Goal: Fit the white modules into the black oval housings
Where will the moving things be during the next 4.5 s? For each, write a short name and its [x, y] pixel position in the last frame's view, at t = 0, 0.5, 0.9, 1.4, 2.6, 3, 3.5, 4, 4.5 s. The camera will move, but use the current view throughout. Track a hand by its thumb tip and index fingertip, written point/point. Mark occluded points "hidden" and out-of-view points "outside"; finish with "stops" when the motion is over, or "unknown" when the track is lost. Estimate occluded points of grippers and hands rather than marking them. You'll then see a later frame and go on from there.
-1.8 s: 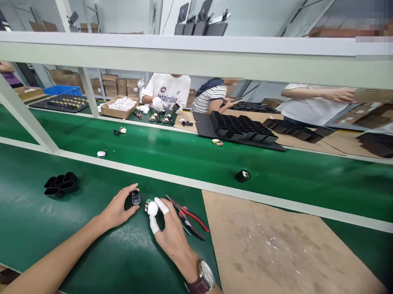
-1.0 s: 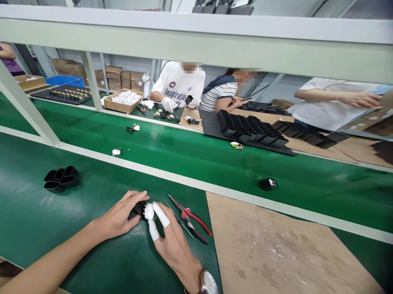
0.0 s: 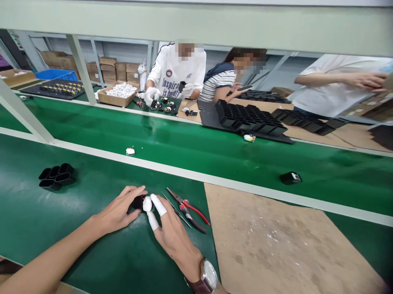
black oval housing: [139, 203] [139, 205] [139, 205] [139, 210] [135, 207] [135, 206] [130, 205] [131, 206] [136, 204]
white module: [147, 203] [145, 206] [143, 204] [140, 208] [138, 205] [138, 205] [135, 204] [136, 205] [140, 203]
white module: [130, 151] [130, 151] [130, 151] [130, 151] [146, 186] [149, 187] stops
left hand: [137, 208]/[145, 186] [140, 210]/[147, 188] [141, 213]/[145, 189] [137, 217]/[145, 189] [138, 212]/[142, 200] [136, 209]/[141, 194] stops
right hand: [154, 212]/[153, 193] [154, 214]/[147, 195] [154, 215]/[145, 205] [146, 217]/[141, 206] [146, 191]/[145, 181] [138, 216]/[137, 201] [141, 213]/[136, 201] [146, 214]/[136, 200] [147, 215]/[139, 204]

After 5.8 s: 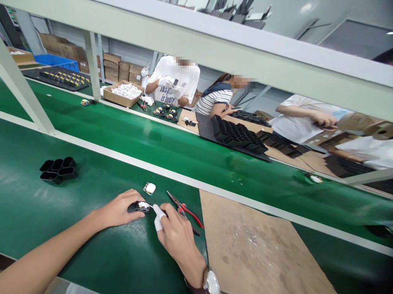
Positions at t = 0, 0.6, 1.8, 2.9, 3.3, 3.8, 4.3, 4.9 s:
metal tweezers: [159, 209] [158, 208] [158, 209] [175, 213] [175, 213] [175, 213] [175, 213] [161, 204]
right hand: [164, 217]/[155, 215] [161, 213]/[154, 215] [164, 215]/[154, 207] [150, 214]/[142, 202] [151, 215]/[147, 204] [150, 216]/[148, 202] [156, 213]/[155, 204] [169, 209]/[162, 204]

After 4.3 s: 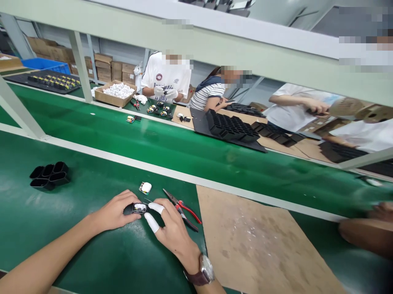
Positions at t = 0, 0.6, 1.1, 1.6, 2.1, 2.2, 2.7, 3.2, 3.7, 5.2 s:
black oval housing: [135, 209] [139, 207] [135, 201] [140, 202] [142, 204] [142, 204] [145, 209] [145, 209] [136, 191] [164, 160]
white module: [139, 207] [140, 206] [140, 199] [145, 201] [148, 201] [148, 202] [145, 208] [146, 207] hidden [165, 157]
metal tweezers: [152, 202] [156, 205] [151, 206] [153, 206] [153, 206] [153, 207] [154, 206] [164, 207] stops
left hand: [139, 215]/[141, 208] [140, 216]/[143, 208] [131, 203]/[136, 198] [132, 204]/[138, 200] [133, 204]/[139, 201] [134, 205]/[139, 201] [139, 218]/[142, 204] [137, 215]/[138, 218] [129, 183]/[126, 186] [134, 155]/[128, 153]
right hand: [150, 214]/[149, 205] [164, 209]/[158, 203] [161, 214]/[154, 215] [163, 215]/[157, 220] [164, 217]/[158, 222] [164, 216]/[158, 221] [159, 211]/[154, 202] [152, 214]/[151, 197] [169, 212]/[161, 208] [138, 231]/[143, 225]

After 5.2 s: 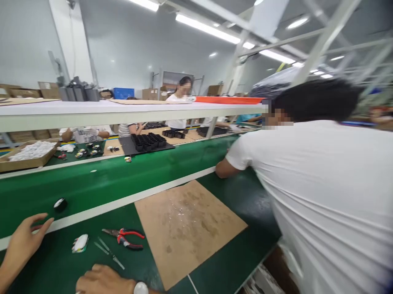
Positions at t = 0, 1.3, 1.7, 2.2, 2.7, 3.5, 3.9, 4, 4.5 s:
white module: [80, 243] [80, 243] [76, 252] [75, 271] stops
black oval housing: hidden [26, 285] [15, 289] [21, 278] stops
left hand: [55, 216]/[49, 218] [43, 275]/[51, 265] [51, 284]/[45, 252] [67, 288]/[72, 261] [67, 279]/[71, 259] [69, 278]/[71, 261] [69, 278]/[71, 262] [69, 281]/[72, 261] [53, 221]/[52, 210]
right hand: outside [80, 273]/[75, 264] [75, 258]/[70, 245] [115, 253]/[112, 254] [81, 277]/[81, 270] outside/[81, 276] outside/[81, 283] outside/[80, 281] [83, 280]/[79, 259]

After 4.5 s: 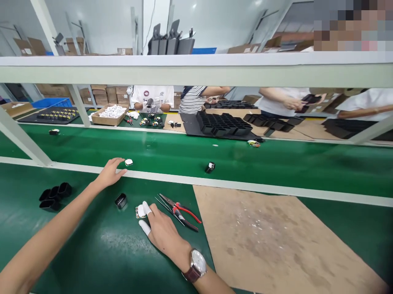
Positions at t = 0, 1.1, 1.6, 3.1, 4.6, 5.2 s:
white module: [141, 212] [141, 214] [142, 214] [147, 212] [136, 222] [136, 222]
black oval housing: [121, 201] [121, 201] [121, 201] [118, 212] [126, 220] [128, 220]
white module: [128, 162] [134, 188] stops
left hand: [128, 169]/[126, 161] [130, 185]/[130, 180] [127, 200]/[131, 197] [121, 230]/[128, 199] [134, 230]/[136, 211] [135, 229]/[137, 214]
right hand: [145, 220]/[143, 205] [142, 221]/[141, 199] [144, 224]/[144, 199] [151, 217]/[147, 200] [144, 228]/[139, 210] [140, 229]/[137, 210]

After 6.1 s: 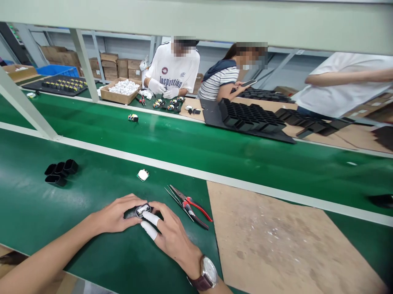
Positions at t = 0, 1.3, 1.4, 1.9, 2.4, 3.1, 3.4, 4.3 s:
metal tweezers: [181, 205] [159, 206] [159, 210] [158, 211] [158, 207] [165, 203] stops
left hand: [141, 218]/[150, 204] [143, 218]/[147, 207] [143, 218]/[147, 208] [142, 220]/[147, 208] [142, 218]/[147, 208] [142, 220]/[146, 211] stops
right hand: [147, 222]/[143, 213] [168, 213]/[158, 205] [165, 216]/[155, 209] [163, 218]/[156, 219] [168, 214]/[162, 213] [151, 219]/[141, 209] [150, 219]/[141, 209] [150, 219]/[144, 209]

